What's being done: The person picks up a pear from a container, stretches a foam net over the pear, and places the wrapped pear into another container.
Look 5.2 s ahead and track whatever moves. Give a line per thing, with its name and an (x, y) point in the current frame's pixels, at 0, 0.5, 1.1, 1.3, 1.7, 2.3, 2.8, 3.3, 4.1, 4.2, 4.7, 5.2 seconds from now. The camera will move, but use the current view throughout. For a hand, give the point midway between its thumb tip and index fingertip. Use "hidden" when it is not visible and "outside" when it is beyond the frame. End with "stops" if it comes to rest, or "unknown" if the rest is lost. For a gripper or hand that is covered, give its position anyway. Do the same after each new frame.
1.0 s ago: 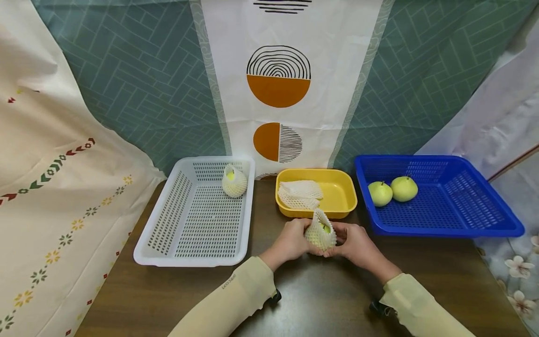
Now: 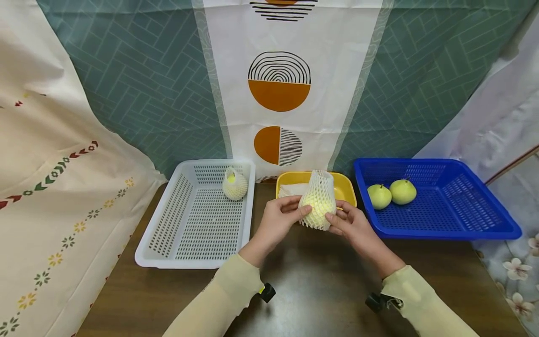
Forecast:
pear wrapped in white foam net: (318, 205) (315, 201) (316, 198) (316, 197) (318, 197) (320, 196) (313, 193) (315, 192) (313, 189) (312, 190) (310, 192) (303, 194)
left hand: (306, 203) (304, 202) (303, 201) (305, 202) (306, 205) (300, 194) (299, 193) (298, 193) (301, 190) (303, 191) (300, 192) (300, 198)
right hand: (324, 209) (321, 208) (320, 203) (320, 203) (320, 206) (322, 200) (324, 195) (322, 194) (320, 194) (320, 195) (318, 195) (310, 198)

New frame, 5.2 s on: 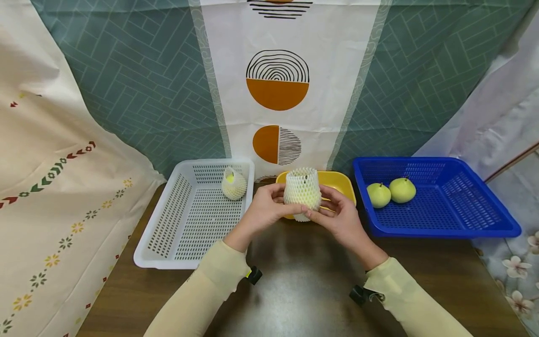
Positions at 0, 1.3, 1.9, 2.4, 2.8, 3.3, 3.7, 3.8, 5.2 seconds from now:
pear wrapped in white foam net: (302, 194) (260, 182) (225, 179) (218, 184) (217, 186) (228, 198) (230, 202) stops
left hand: (299, 197) (261, 187) (229, 184) (217, 189) (215, 191) (224, 201) (226, 204) stops
right hand: (309, 197) (281, 201) (247, 225) (242, 226) stops

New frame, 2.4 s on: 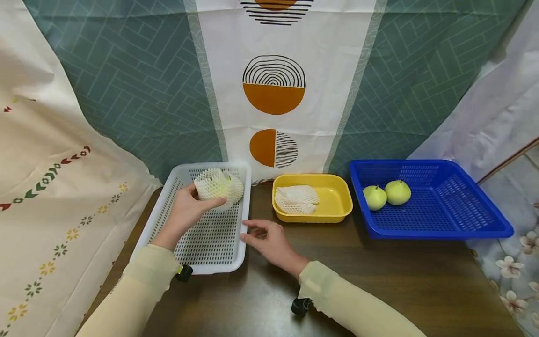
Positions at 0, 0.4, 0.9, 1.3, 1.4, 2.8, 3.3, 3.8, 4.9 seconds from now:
pear wrapped in white foam net: (215, 188) (214, 190) (225, 202) (227, 206) (227, 205) (226, 209) stops
left hand: (215, 193) (213, 195) (222, 205) (223, 207) (224, 207) (224, 211) (219, 201) (220, 167) (279, 209)
right hand: (240, 230) (238, 230) (238, 230) (238, 230) (239, 230) (239, 230) (238, 231) (252, 217) (293, 220)

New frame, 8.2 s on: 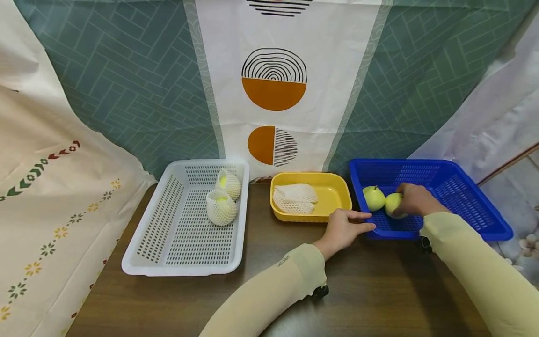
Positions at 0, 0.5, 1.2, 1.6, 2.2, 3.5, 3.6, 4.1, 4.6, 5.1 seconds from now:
yellow-green pear: (396, 205) (407, 200) (395, 183) (377, 185) (333, 212) (316, 237) (317, 239) (317, 244) stops
left hand: (373, 221) (373, 221) (372, 220) (337, 207) (319, 209) (313, 241) (313, 243) (313, 247) stops
right hand: (392, 204) (404, 198) (393, 179) (371, 182) (326, 212) (313, 241) (313, 243) (314, 247) stops

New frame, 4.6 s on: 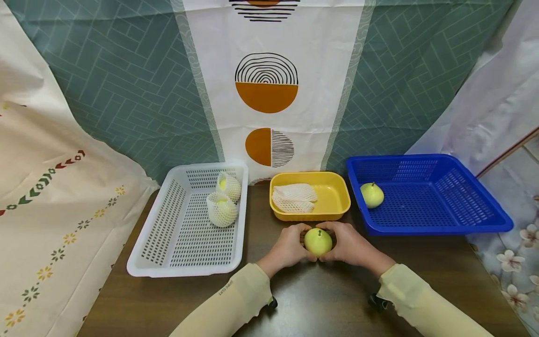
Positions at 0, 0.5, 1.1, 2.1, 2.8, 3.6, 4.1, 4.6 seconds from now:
white foam net sleeve: (293, 205) (293, 205) (293, 205) (293, 205) (292, 204) (291, 201) (301, 199) (304, 194)
white foam net sleeve: (297, 192) (297, 192) (297, 192) (297, 192) (297, 192) (296, 186) (297, 176) (297, 188)
left hand: (313, 246) (312, 246) (293, 217) (278, 207) stops
right hand: (315, 244) (314, 245) (326, 227) (307, 202) (302, 207) (302, 203) (312, 188) (320, 184)

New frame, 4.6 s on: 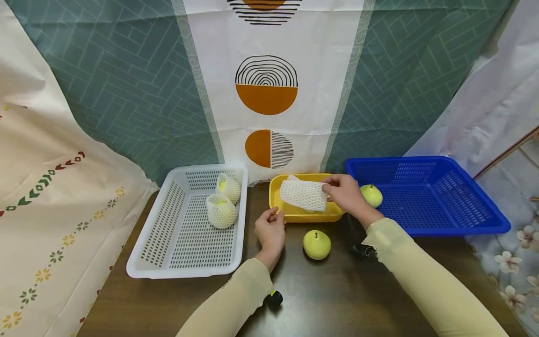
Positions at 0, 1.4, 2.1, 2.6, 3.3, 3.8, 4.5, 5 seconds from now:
white foam net sleeve: (304, 195) (311, 204) (319, 203) (307, 215) (310, 217) (314, 221) (321, 233) (318, 230)
left hand: (279, 210) (302, 207) (303, 203) (297, 210) (304, 213) (309, 218) (308, 224) (302, 226)
right hand: (320, 185) (314, 202) (314, 201) (313, 203) (318, 212) (323, 218) (324, 232) (326, 230)

